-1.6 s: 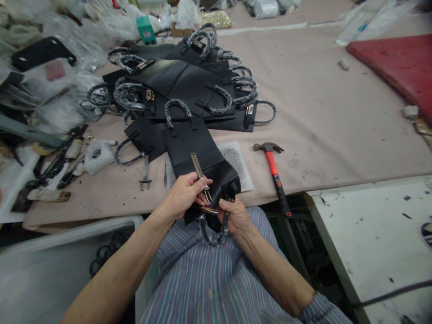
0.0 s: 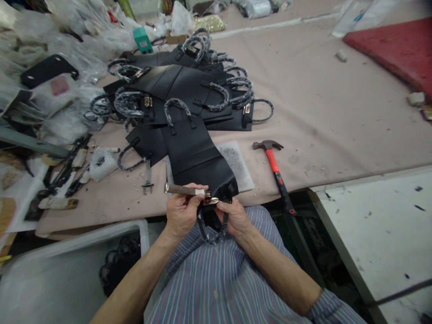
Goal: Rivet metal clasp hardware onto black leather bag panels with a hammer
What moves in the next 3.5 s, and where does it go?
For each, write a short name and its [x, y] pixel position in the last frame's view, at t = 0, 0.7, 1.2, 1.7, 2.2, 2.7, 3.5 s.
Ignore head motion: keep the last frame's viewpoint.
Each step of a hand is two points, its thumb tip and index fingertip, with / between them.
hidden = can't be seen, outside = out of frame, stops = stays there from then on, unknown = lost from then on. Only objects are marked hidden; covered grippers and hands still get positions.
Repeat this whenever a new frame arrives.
black leather bag panel with handles: [198, 162] [198, 161] [195, 146] [200, 154] [197, 155] [201, 153] [198, 155]
steel pronged punch with white tape: [188, 191] [189, 192] [182, 172] [198, 186] [201, 192] [202, 195] [210, 184]
gold metal clasp plate: [211, 201] [211, 201] [204, 181] [215, 192] stops
left hand: [203, 193]/[203, 191] [204, 195]/[203, 191] [197, 176]/[196, 173] [206, 187]/[209, 185] [209, 191]/[210, 189] [209, 192]/[211, 191] [213, 189]/[215, 189]
right hand: [216, 204]/[212, 194] [215, 204]/[212, 194] [206, 184]/[208, 174] [216, 189]/[213, 194] [232, 187]/[237, 206] [256, 174]/[255, 182] unknown

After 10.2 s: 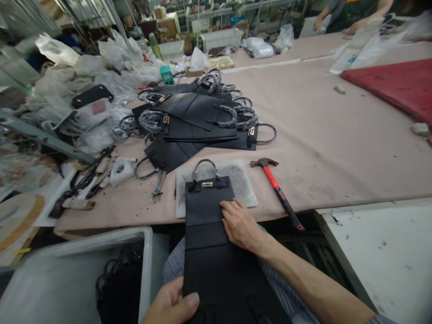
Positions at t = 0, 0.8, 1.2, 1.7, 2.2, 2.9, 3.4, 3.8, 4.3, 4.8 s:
black leather bag panel with handles: [215, 250] [214, 239] [215, 234] [216, 233] [216, 235] [217, 235] [219, 233] stops
steel pronged punch with white tape: [159, 184] [159, 184] [159, 184] [159, 184] [159, 184] [160, 178] [191, 180] [192, 182] [196, 179] [198, 178]
gold metal clasp plate: [207, 184] [216, 204] [218, 205] hidden hidden hidden hidden hidden hidden hidden
left hand: [194, 289]/[196, 281] [197, 199]/[202, 194] [174, 187]/[173, 187] [175, 185]/[174, 185] [172, 188]/[170, 186] [161, 182]/[158, 186] [197, 183]/[197, 182] [197, 185]/[196, 184] [201, 183]/[199, 181] [203, 183]/[200, 181]
right hand: [224, 221]/[218, 213] [215, 198]/[218, 200] [221, 199]/[219, 198] [221, 198]/[219, 197] [220, 197]/[219, 198] [221, 197]/[219, 197] [220, 196]/[219, 196] [220, 196]/[219, 196] [221, 196]/[220, 190] [221, 196]/[220, 191]

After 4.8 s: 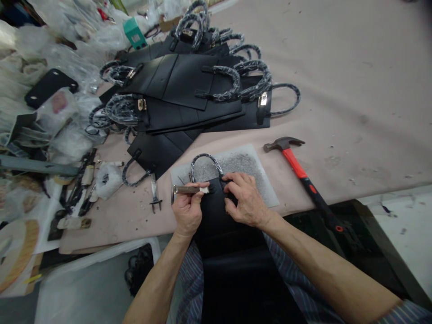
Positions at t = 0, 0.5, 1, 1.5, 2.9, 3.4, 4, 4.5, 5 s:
steel pronged punch with white tape: [193, 190] [183, 190] [187, 193] [189, 194] [191, 194] [189, 192] [198, 188] stops
left hand: [202, 190]/[199, 187] [191, 191]/[188, 187] [195, 194]/[193, 190] [196, 194]/[194, 190] [197, 195]/[195, 191] [196, 191]/[192, 188] [201, 190]/[199, 186] stops

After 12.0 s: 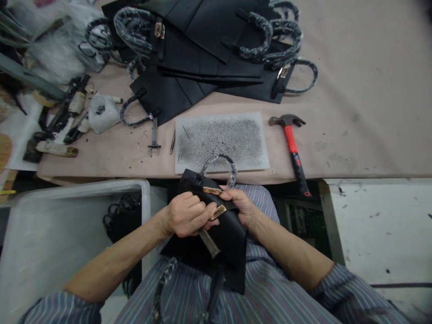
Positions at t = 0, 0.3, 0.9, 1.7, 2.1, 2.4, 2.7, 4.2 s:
black leather bag panel with handles: [213, 241] [214, 242] [216, 242] [218, 213] [222, 201] [222, 197] [222, 198] [218, 194]
steel pronged punch with white tape: [206, 239] [206, 243] [206, 242] [222, 181] [220, 170] [217, 161] [213, 158] [188, 128]
gold metal clasp plate: [213, 191] [213, 196] [213, 196] [218, 156] [218, 145] [220, 142] [219, 147] [236, 126]
left hand: [215, 220]/[217, 210] [216, 223]/[218, 214] [215, 221]/[216, 213] [221, 169]/[223, 160] [216, 161]/[217, 158] [213, 160]/[214, 144] [207, 157]/[213, 147] [200, 135]/[194, 138]
right hand: [220, 200]/[210, 193] [222, 202]/[215, 196] [223, 203]/[212, 195] [224, 153]/[230, 153] [227, 154]/[220, 152] [231, 152]/[226, 159] [229, 160]/[226, 156] [240, 133]/[236, 132]

